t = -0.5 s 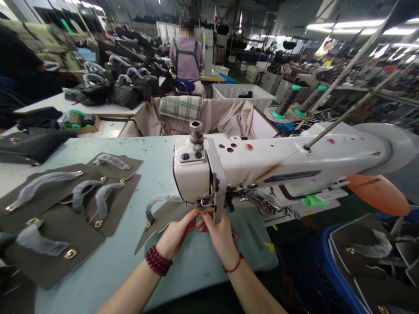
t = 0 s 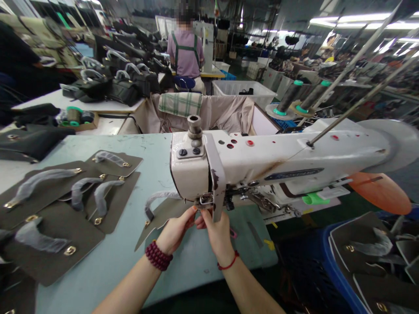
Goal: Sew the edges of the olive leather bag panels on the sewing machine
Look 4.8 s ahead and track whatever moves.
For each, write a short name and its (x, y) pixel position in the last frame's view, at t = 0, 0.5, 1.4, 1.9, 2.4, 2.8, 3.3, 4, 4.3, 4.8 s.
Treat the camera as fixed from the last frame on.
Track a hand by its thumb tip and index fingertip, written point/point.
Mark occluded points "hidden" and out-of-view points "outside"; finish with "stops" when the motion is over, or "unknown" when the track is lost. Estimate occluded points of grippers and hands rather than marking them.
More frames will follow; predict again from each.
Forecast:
olive leather bag panel with wrapped handle: (170, 214) (167, 212) (176, 221) (166, 228) (168, 249) (196, 257) (196, 257) (198, 266) (196, 254) (195, 239)
right hand: (201, 206)/(197, 216) (200, 214)/(198, 222) (202, 214)/(194, 217) (190, 208)/(184, 213) (193, 210)/(190, 221) (199, 211)/(201, 224) (203, 236)/(198, 243) (205, 244)/(203, 256) (205, 235)/(203, 248) (202, 220)/(202, 236)

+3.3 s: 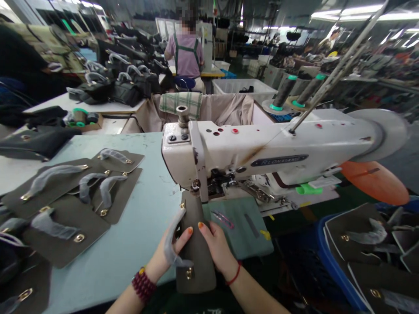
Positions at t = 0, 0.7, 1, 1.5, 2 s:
olive leather bag panel with wrapped handle: (193, 242) (194, 250) (193, 239) (192, 226) (188, 215)
left hand: (188, 224)/(186, 208) (197, 220)/(197, 210) (196, 214)/(195, 203) (196, 198)/(197, 192) (194, 189)/(194, 183)
right hand: (199, 224)/(195, 231) (202, 230)/(199, 242) (201, 223)/(199, 235) (198, 209)/(199, 224) (197, 201)/(194, 214)

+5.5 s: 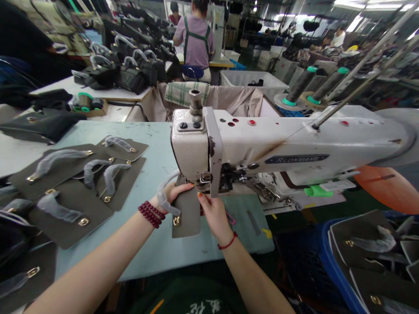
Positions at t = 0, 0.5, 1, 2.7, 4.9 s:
sewing machine handwheel: (405, 137) (405, 137) (405, 137) (403, 138) (414, 131)
right hand: (200, 194)/(198, 206) (200, 193)/(198, 205) (200, 195)/(198, 207) (415, 110)/(413, 125) (211, 193)/(211, 202)

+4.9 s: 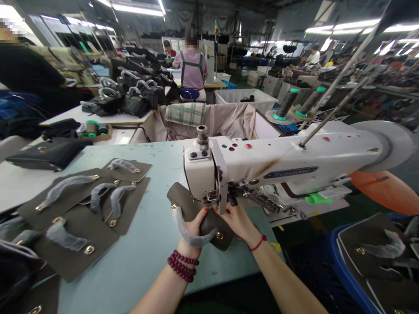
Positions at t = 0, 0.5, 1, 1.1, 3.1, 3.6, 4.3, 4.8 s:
olive leather bag panel with wrapped handle: (198, 218) (200, 215) (199, 215) (198, 215) (186, 209) (180, 202) (180, 208) (178, 212)
left hand: (206, 207)/(199, 200) (206, 202)/(204, 190) (202, 200)/(200, 193) (203, 204)/(200, 195) (202, 208)/(203, 219) (201, 206)/(205, 218) (178, 222)/(181, 207) (192, 217)/(198, 202)
right hand: (216, 209)/(216, 219) (214, 208)/(213, 215) (211, 215)/(213, 231) (211, 218)/(211, 232) (205, 209)/(202, 219) (206, 217)/(204, 229) (202, 212)/(199, 226) (206, 217)/(201, 230)

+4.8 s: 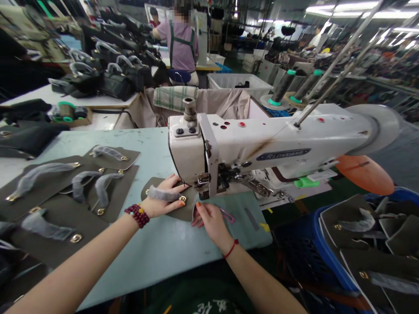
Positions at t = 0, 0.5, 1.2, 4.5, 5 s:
olive leather bag panel with wrapped handle: (169, 198) (163, 201) (161, 207) hidden hidden
right hand: (198, 202)/(194, 215) (248, 196)/(238, 201) (198, 194)/(198, 208) (199, 200)/(193, 210) (198, 206)/(192, 218)

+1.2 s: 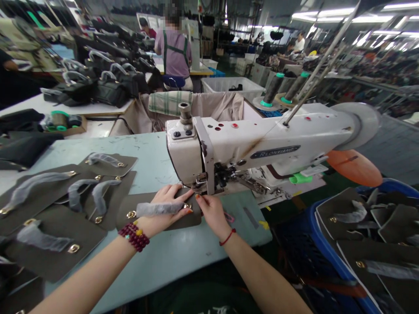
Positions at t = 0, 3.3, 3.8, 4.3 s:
olive leather bag panel with wrapped handle: (160, 211) hidden hidden (169, 236)
right hand: (197, 195)/(198, 210) (198, 201)/(193, 212) (197, 208)/(192, 220) (204, 209)/(204, 225)

